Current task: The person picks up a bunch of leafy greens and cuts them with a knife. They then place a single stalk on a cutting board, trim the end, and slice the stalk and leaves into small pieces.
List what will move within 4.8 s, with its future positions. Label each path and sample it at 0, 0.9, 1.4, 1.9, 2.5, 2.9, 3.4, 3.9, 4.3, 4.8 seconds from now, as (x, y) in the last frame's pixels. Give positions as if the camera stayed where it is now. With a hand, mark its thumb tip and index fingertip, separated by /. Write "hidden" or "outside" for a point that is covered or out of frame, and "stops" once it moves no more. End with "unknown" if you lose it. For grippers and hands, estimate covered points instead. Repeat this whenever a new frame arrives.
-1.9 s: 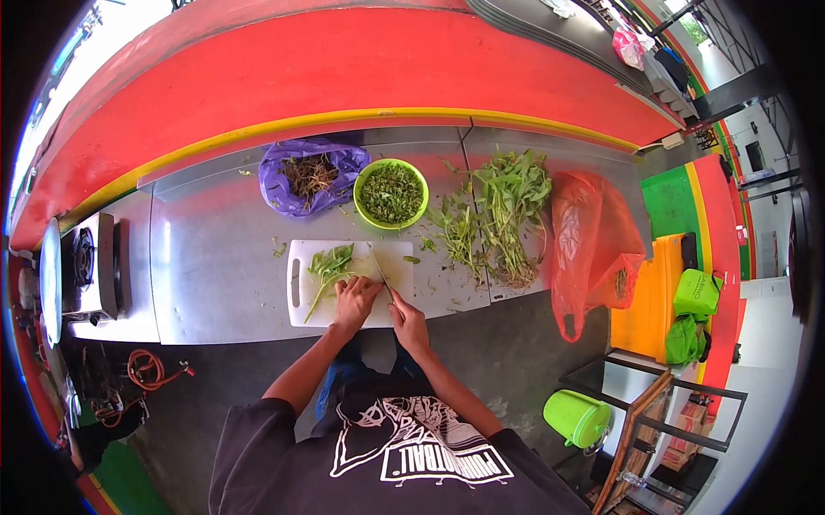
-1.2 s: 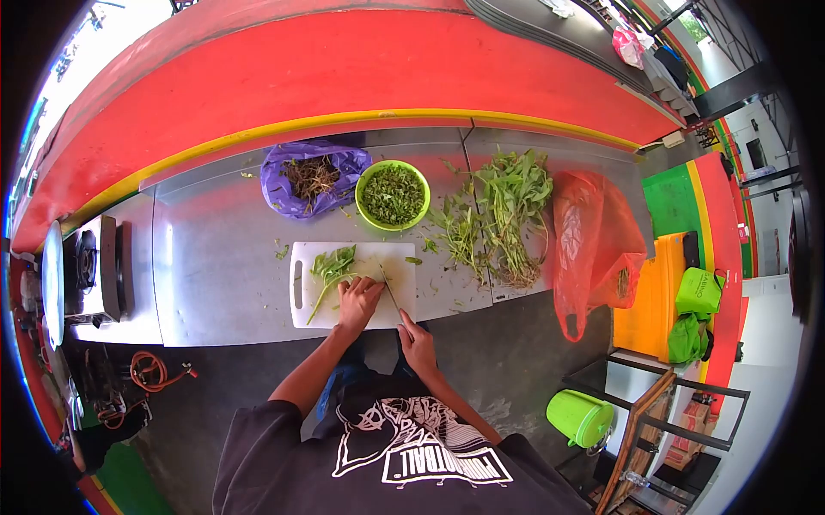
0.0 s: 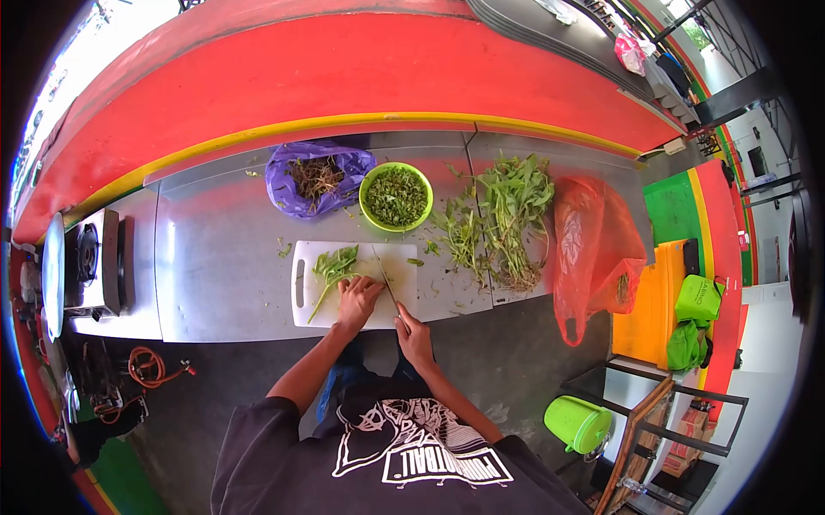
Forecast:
right hand: (397, 316)/(399, 299) (391, 301)/(394, 284) (388, 301)/(392, 286) (386, 300)/(389, 284) (395, 310)/(395, 292) (391, 303)/(390, 286) (393, 307)/(393, 290) (392, 307)/(392, 291) (394, 314)/(395, 299) (395, 315)/(397, 299)

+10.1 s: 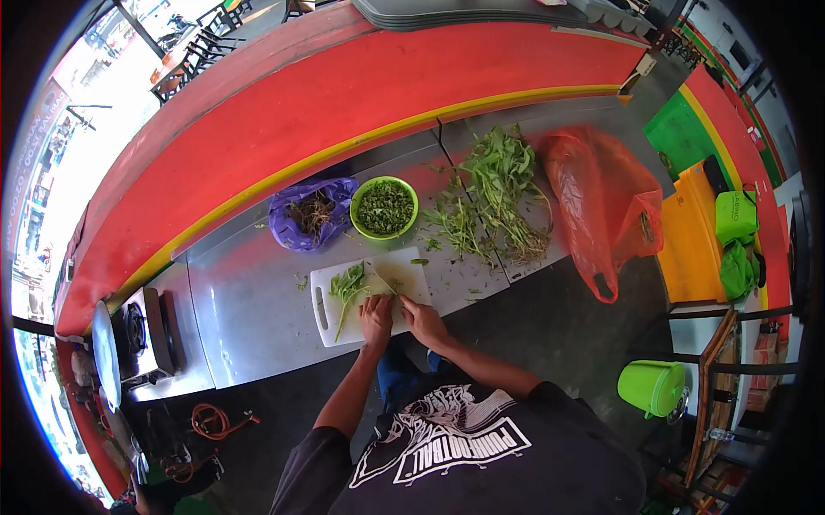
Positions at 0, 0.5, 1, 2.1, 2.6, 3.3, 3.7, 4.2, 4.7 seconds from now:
kitchen knife: (391, 288) (391, 289) (395, 293) (395, 297) (405, 307) (402, 290) stops
left hand: (391, 299)/(391, 294) (391, 299)/(392, 293) (388, 298)/(390, 292) (387, 302)/(389, 295) (390, 297)/(388, 293) (387, 305)/(384, 292) (373, 300)/(370, 298) (370, 298)/(364, 291) (348, 308)/(346, 305)
right hand: (404, 307)/(402, 293) (404, 308)/(402, 294) (406, 312)/(405, 297) (405, 314)/(404, 298) (417, 326)/(417, 311) (412, 313)/(413, 297) (420, 318)/(422, 304) stops

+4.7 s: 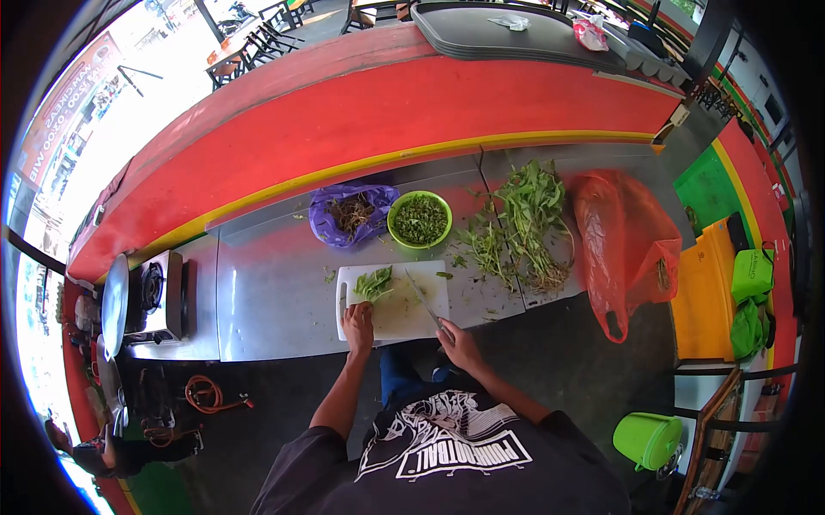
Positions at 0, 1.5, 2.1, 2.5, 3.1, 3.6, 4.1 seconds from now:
left hand: (369, 307)/(368, 303) (395, 308)/(406, 296) (398, 306)/(405, 295) stops
right hand: (438, 329)/(442, 317) (440, 343)/(437, 325) (435, 336)/(432, 316) (437, 337)/(434, 315) (429, 329)/(427, 308) stops

